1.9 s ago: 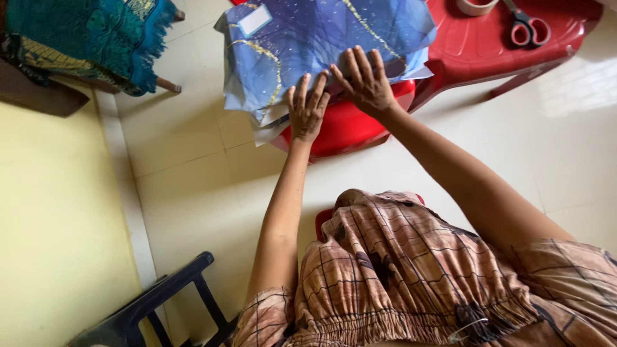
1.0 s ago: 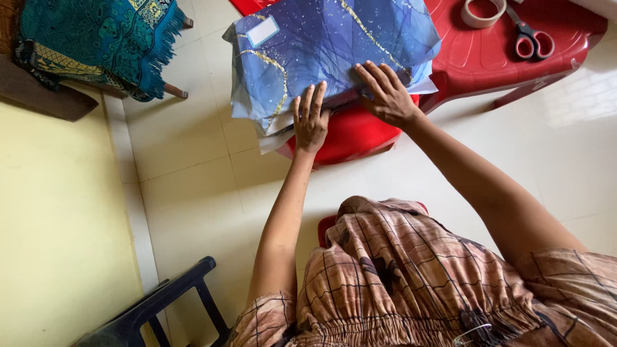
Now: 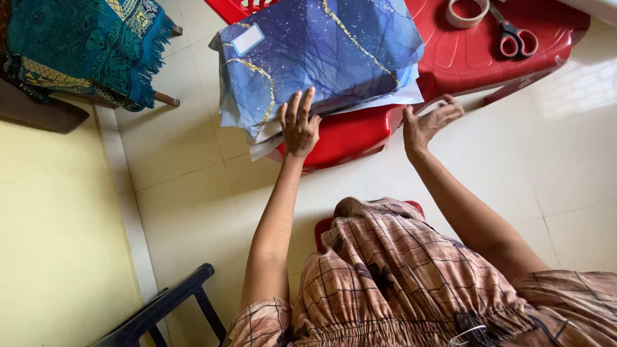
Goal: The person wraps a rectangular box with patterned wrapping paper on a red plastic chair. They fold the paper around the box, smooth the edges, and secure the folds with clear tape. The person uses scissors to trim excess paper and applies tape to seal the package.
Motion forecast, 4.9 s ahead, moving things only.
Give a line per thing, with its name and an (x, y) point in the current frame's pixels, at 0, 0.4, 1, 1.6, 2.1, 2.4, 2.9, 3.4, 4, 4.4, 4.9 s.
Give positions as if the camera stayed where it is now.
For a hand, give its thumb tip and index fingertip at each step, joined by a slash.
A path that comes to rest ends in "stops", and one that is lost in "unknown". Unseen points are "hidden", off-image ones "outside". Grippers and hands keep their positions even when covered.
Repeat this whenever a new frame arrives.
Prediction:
box in blue patterned wrapping paper: (316, 60) (318, 61) (327, 82) (315, 44) (310, 48) (310, 44) (307, 44) (308, 43) (313, 50) (315, 49) (317, 44)
left hand: (318, 113)/(316, 123) (321, 113)/(316, 118) (318, 116)/(312, 108) (304, 67)/(295, 54) (303, 55)/(282, 10) (290, 36)/(280, 5) (287, 30)/outside (228, 56)/(185, 52) (290, 16)/outside (328, 59)/outside (328, 67)/outside
right hand: (412, 109)/(443, 100) (380, 103)/(403, 86) (414, 74)/(440, 63) (340, 42)/(329, 16) (314, 43)/(299, 22) (313, 48)/(297, 15) (298, 41)/(281, 3) (301, 39)/outside (313, 29)/outside unknown

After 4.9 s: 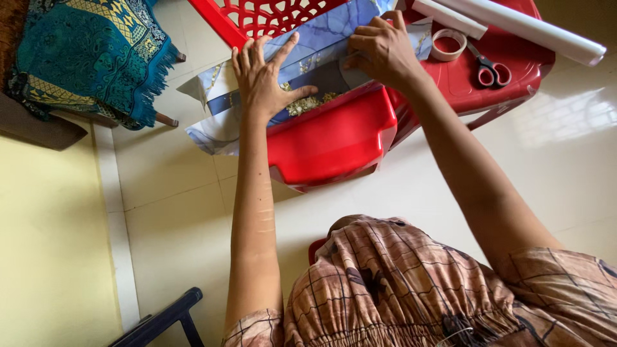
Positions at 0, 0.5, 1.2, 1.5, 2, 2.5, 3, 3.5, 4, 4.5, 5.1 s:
box in blue patterned wrapping paper: (308, 75) (306, 72) (307, 78) (305, 75) (313, 76) (314, 77) (315, 75) (315, 73) (320, 68) (312, 70) (312, 71)
left hand: (318, 96)/(294, 36) (314, 86)/(297, 48) (319, 101)/(288, 46) (311, 100)/(276, 71) (311, 97)/(282, 77) (308, 93)/(284, 80) (302, 85)/(287, 80) (308, 80)/(296, 46) (308, 76)/(297, 49) (303, 77)/(291, 50) (299, 78)/(285, 50)
right hand: (346, 64)/(356, 53) (330, 69)/(328, 33) (297, 63)/(303, 23) (307, 59)/(309, 26) (325, 79)/(323, 50) (330, 84)/(329, 67) (327, 78)/(325, 50) (317, 65)/(308, 51) (338, 84)/(337, 37) (510, 102)/(519, 101) (525, 92)/(524, 97)

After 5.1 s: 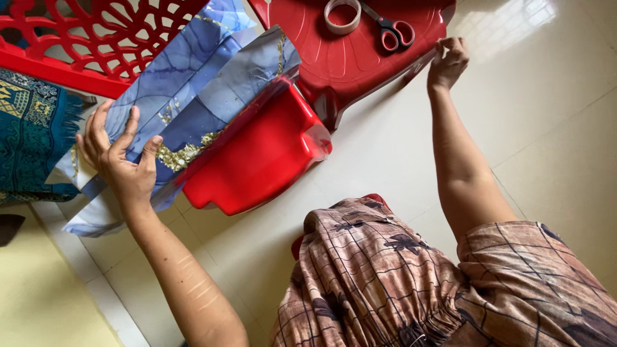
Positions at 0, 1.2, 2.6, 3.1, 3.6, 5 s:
box in blue patterned wrapping paper: (185, 120) (168, 133) (179, 131) (173, 130) stops
left hand: (171, 137)/(142, 110) (165, 134)/(146, 118) (174, 139)/(155, 115) (156, 109)/(124, 116) (120, 100)/(109, 115) (136, 104)/(103, 103)
right hand: (441, 38)/(441, 45) (171, 130)/(147, 128) (187, 142)/(146, 131) (188, 163)/(156, 160) (186, 167)/(155, 143) (421, 63)/(420, 64)

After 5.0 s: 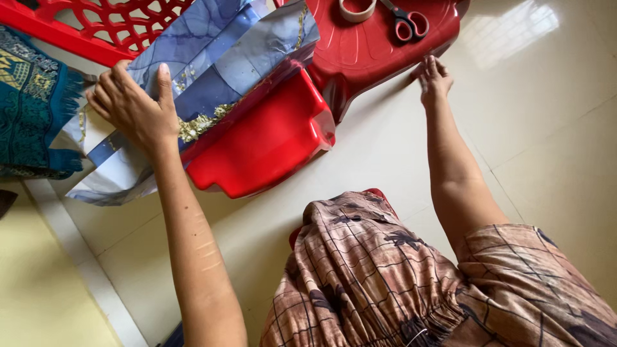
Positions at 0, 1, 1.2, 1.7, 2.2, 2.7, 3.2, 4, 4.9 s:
box in blue patterned wrapping paper: (193, 96) (186, 107) (183, 109) (180, 115) stops
left hand: (163, 67)/(127, 66) (243, 64)/(184, 27) (237, 57)/(200, 26) (235, 65)/(218, 33) (229, 63)/(219, 31) (237, 65)/(203, 22) (233, 64)/(209, 25) stops
right hand: (433, 53)/(432, 54) (307, 56)/(310, 49) (266, 50)/(262, 46) (246, 44)/(245, 30) (233, 40)/(222, 31) (234, 40)/(221, 28) (227, 46)/(211, 34) (246, 25)/(238, 27) (230, 49)/(214, 35)

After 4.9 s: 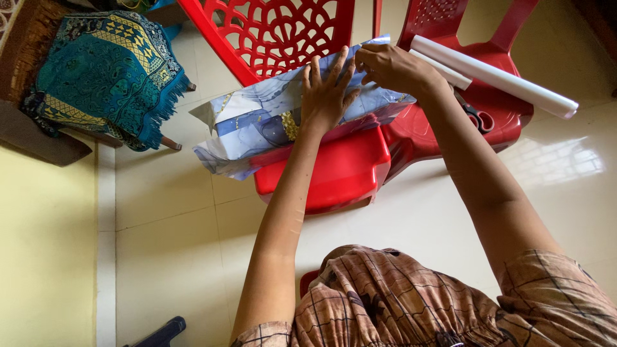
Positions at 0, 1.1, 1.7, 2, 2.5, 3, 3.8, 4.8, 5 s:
right hand: (365, 78)/(361, 65) (362, 68)/(361, 59) (364, 59)/(359, 56) (364, 50)/(376, 38) (370, 95)/(377, 85) (368, 89)/(370, 85) (372, 77)/(369, 78) (367, 66)/(365, 64) (393, 84)/(380, 74)

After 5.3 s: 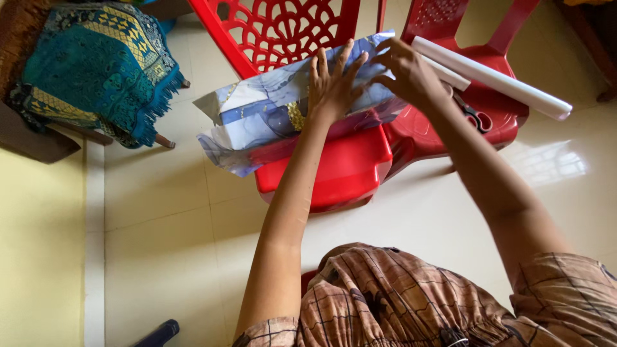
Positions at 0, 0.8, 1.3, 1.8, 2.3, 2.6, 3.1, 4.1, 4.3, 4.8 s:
box in blue patterned wrapping paper: (304, 103) (304, 102) (307, 102) (308, 105) (328, 97) (319, 104) (310, 115) (307, 115) (310, 113) (314, 112)
left hand: (368, 85)/(364, 54) (363, 84)/(362, 54) (362, 82)/(362, 53) (351, 80)/(350, 48) (276, 110)/(258, 75) (275, 111)/(261, 84) (274, 121)/(261, 91) stops
right hand: (375, 78)/(373, 65) (374, 72)/(380, 75) (377, 98)/(373, 74) (354, 95)/(364, 62) (368, 94)/(376, 63) (390, 149)/(399, 135) (444, 196)/(437, 191) (385, 210)/(386, 207) (379, 208)/(385, 201) (390, 195)/(393, 189)

